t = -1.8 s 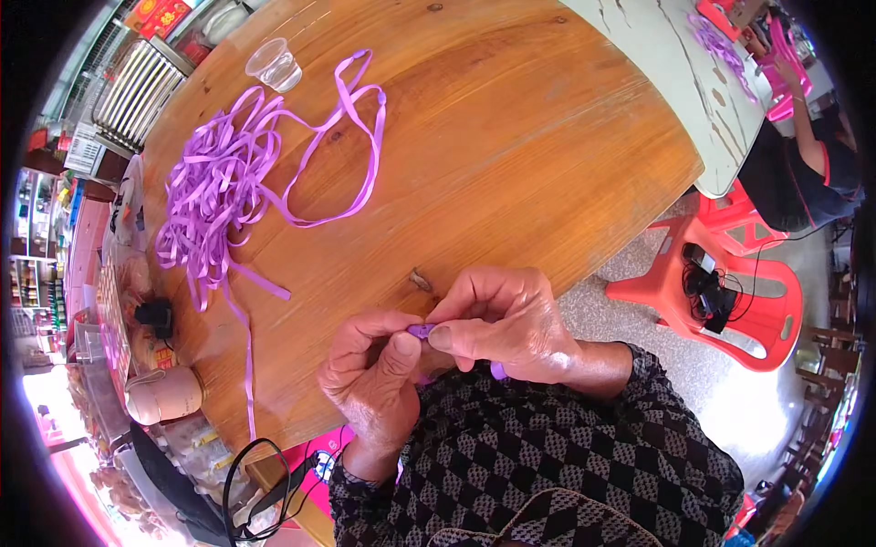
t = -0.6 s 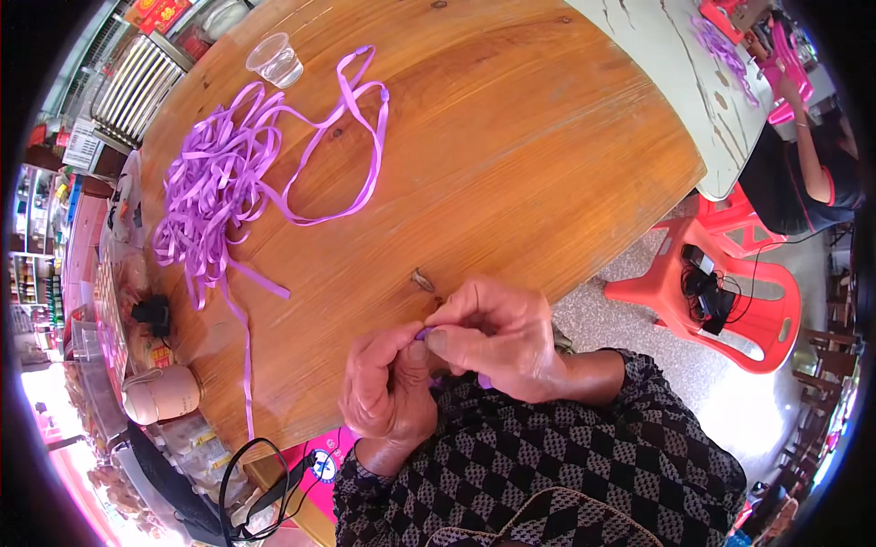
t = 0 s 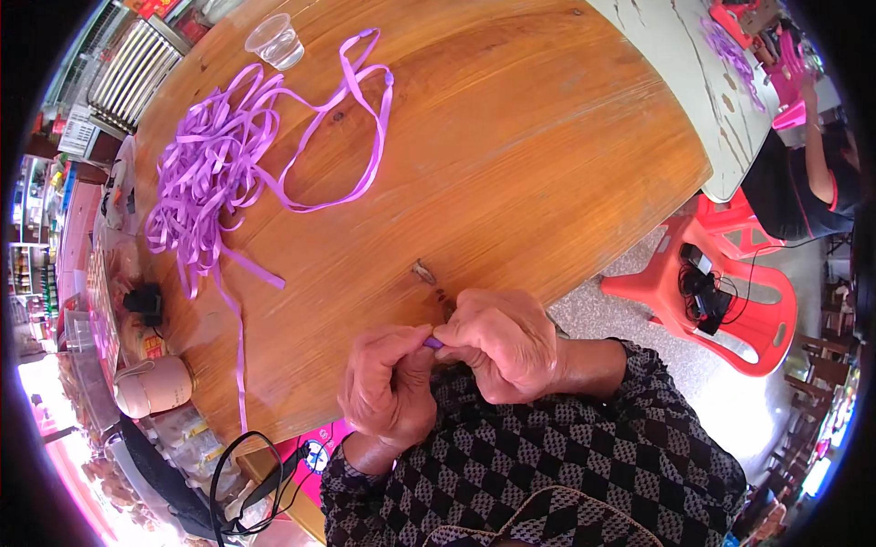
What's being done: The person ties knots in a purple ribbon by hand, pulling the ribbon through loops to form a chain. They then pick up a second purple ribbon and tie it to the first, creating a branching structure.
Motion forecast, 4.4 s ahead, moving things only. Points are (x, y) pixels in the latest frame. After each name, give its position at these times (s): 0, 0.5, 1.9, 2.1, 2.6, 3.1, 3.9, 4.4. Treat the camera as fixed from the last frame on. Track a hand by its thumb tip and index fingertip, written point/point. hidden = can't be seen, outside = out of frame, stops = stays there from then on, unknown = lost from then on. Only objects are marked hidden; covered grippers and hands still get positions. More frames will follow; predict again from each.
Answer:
purple ribbon loop: (433, 342) (420, 326) (427, 317) (428, 313) (414, 311) (417, 315) (429, 300) (417, 298)
left hand: (425, 336)/(413, 333) (413, 330)/(402, 320) (424, 318)/(413, 308) (426, 313)/(414, 301) (401, 310)/(409, 311) (390, 301)/(412, 324) (404, 286)/(431, 310) (381, 293)/(401, 307)
right hand: (445, 340)/(443, 333) (429, 334)/(431, 308) (442, 313)/(439, 305) (443, 309)/(441, 304) (430, 313)/(426, 300) (431, 312)/(427, 305) (435, 301)/(434, 292) (436, 295)/(434, 283)

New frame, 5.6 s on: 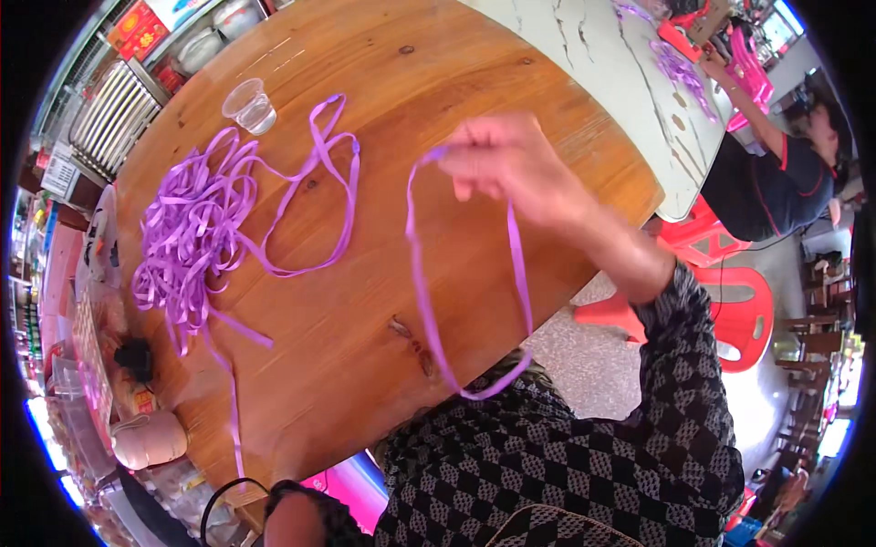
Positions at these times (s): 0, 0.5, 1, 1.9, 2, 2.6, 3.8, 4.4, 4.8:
purple ribbon loop: (422, 280) (403, 223) (334, 266) (293, 241) stops
purple ribbon strip: (241, 327) (241, 327) (241, 327) (248, 303) (250, 304) (302, 354) (329, 381) (333, 366) (347, 369)
right hand: (446, 160)/(445, 166) (365, 85)/(373, 89) (316, 157)/(307, 129) (326, 334)/(308, 313) (332, 338)/(314, 316) (372, 356)/(367, 342) (342, 383)/(331, 373) (349, 376)/(339, 361) (355, 381)/(343, 367)

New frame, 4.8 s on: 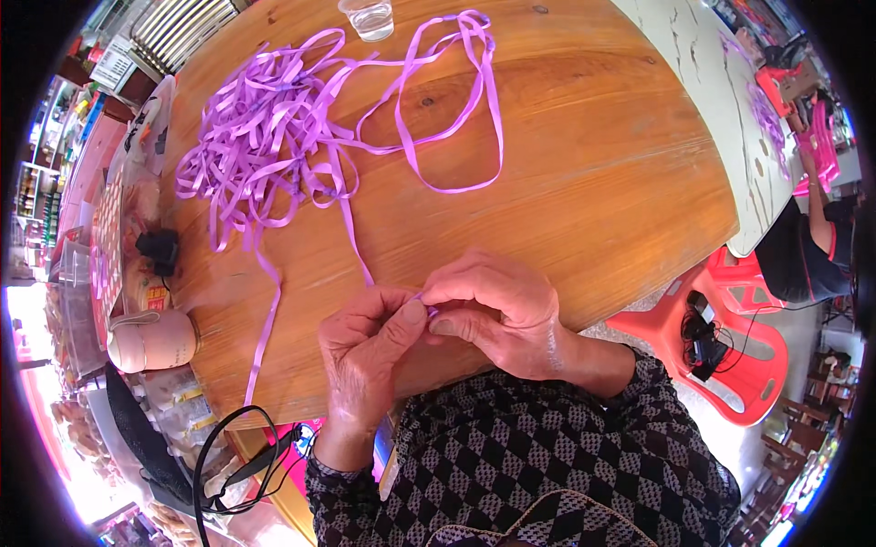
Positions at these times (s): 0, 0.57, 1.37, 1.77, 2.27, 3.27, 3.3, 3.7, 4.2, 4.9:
purple ribbon strip: (422, 304) (397, 315) (427, 325) (432, 320) (435, 318) (444, 326) (444, 325) (447, 328) (442, 325) (443, 337)
left hand: (413, 301)/(426, 302) (326, 280)/(345, 261) (426, 342)/(409, 302) (422, 323)/(420, 306) (421, 328)/(418, 314) (420, 327)/(425, 315) (421, 327)/(426, 314) (420, 328)/(430, 321) (414, 336)/(408, 324) (423, 350)/(414, 346)
right hand: (437, 318)/(433, 299) (454, 314)/(458, 302) (457, 317)/(464, 311) (447, 322)/(456, 313) (449, 314)/(453, 311) (442, 339)/(436, 307) (443, 339)/(439, 307) (443, 338)/(439, 311) (464, 323)/(468, 303) (479, 330)/(486, 323)

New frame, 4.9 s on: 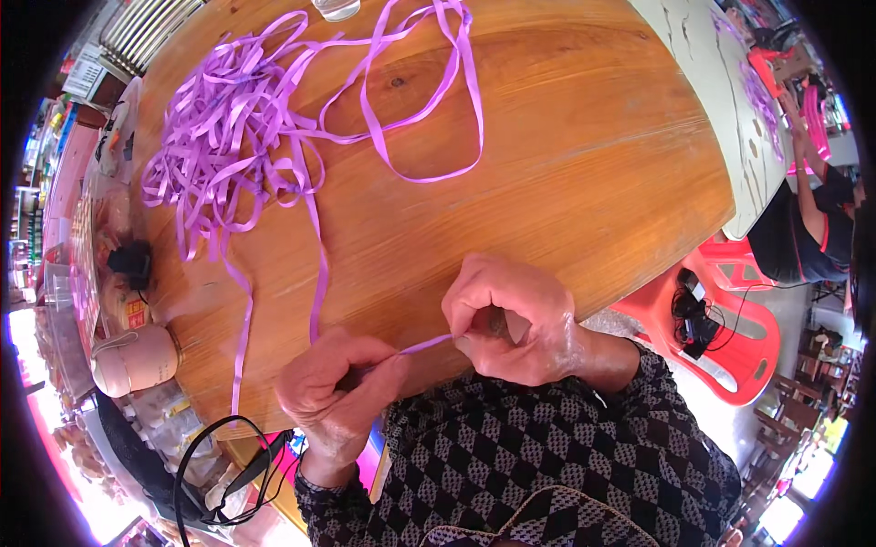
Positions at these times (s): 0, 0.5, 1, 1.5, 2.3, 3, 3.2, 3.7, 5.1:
purple ribbon strip: (422, 345) (420, 332) (428, 320) (441, 325) (338, 299) (444, 333) (445, 347) (321, 324) (293, 332)
left hand: (401, 358)/(392, 355) (404, 347)/(395, 334) (419, 333)/(416, 326) (438, 340)/(431, 334) (428, 319)/(436, 323) (442, 352)/(434, 340) (440, 354)/(435, 342) (436, 360)/(431, 345) (153, 354)/(167, 347)
right hand: (461, 334)/(467, 329) (448, 337)/(447, 313) (447, 325)/(440, 305) (452, 312)/(459, 312) (460, 311)/(465, 317) (464, 320)/(467, 324) (457, 336)/(462, 337) (461, 337)/(464, 344) (369, 292)/(367, 284)

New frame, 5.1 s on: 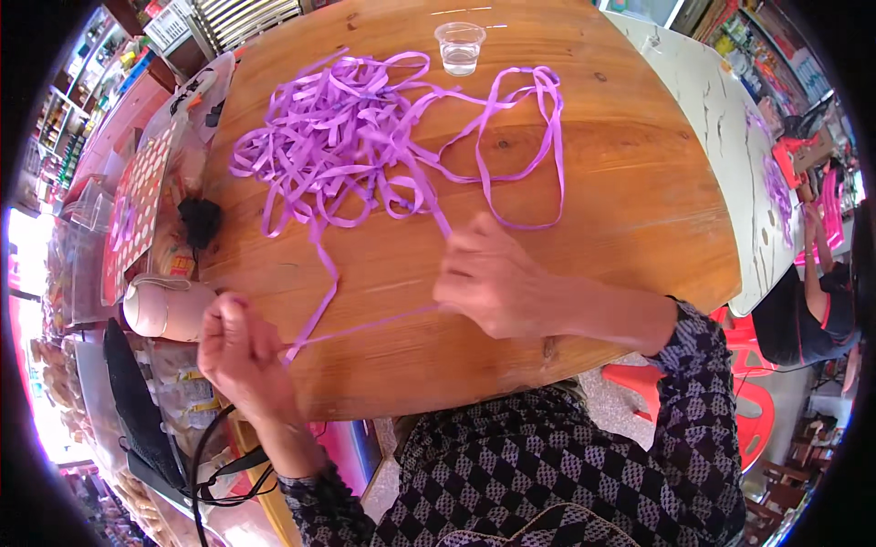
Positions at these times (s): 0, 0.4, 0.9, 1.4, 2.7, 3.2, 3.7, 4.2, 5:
purple ribbon strip: (383, 321) (400, 279) (366, 353) (470, 276) (505, 279) (521, 307) (572, 305) (627, 395) (592, 381)
left hand: (226, 302)/(243, 302) (209, 236)/(182, 221) (509, 316)/(501, 301) (388, 307)/(382, 296) (502, 293)/(509, 287) (522, 292)/(534, 318) (482, 344)/(487, 331) (564, 430)/(566, 400) (603, 412)/(609, 381)
right hand: (450, 306)/(453, 298) (513, 283)/(520, 271) (526, 324)/(531, 307) (631, 238)/(632, 233) (535, 314)/(524, 292) (546, 299)/(525, 284) (682, 264)/(676, 281) (691, 387)/(689, 389) (611, 414)/(607, 401)

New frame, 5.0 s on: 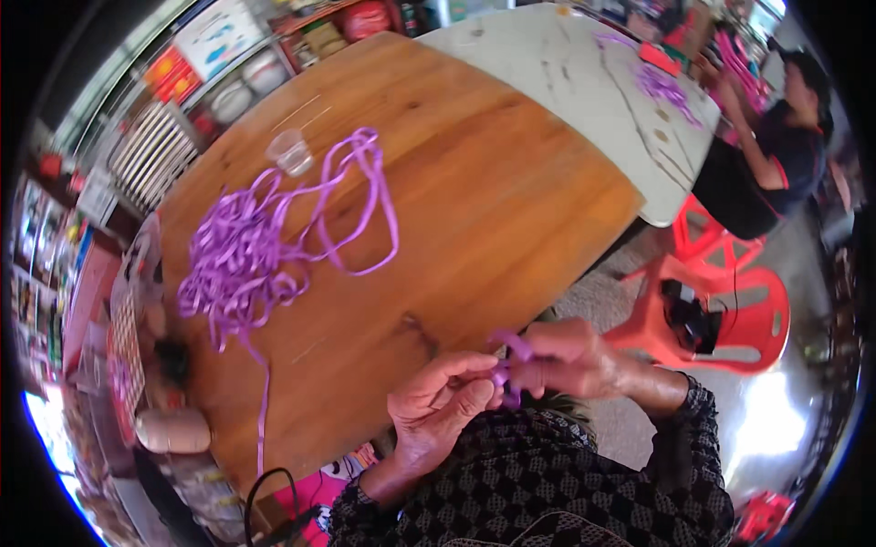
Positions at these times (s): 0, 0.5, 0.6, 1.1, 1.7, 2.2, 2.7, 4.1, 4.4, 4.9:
purple ribbon strip: (508, 366) (340, 324) (276, 295) (181, 361) (209, 397) stops
long purple ribbon: (264, 397) (264, 397) (264, 397) (264, 397) (275, 390) (358, 404) (351, 369) (363, 370) (343, 351) (335, 355)
left hand: (492, 391)/(488, 361) (330, 410)/(288, 379) (335, 413)/(298, 389) (371, 413)/(361, 401) (370, 417)/(362, 408) (307, 397)/(327, 386) (230, 443)/(247, 438) (355, 381)/(356, 375) (349, 382)/(356, 385) (325, 379)/(330, 357)
right hand: (517, 389)/(507, 380) (297, 331)/(308, 327) (227, 293)/(239, 293) (162, 358)/(168, 359) (284, 345)/(276, 349) (405, 394)/(385, 393) (405, 323)/(392, 323) (370, 373)/(349, 358) (385, 338)/(380, 326) (390, 352)/(380, 347)

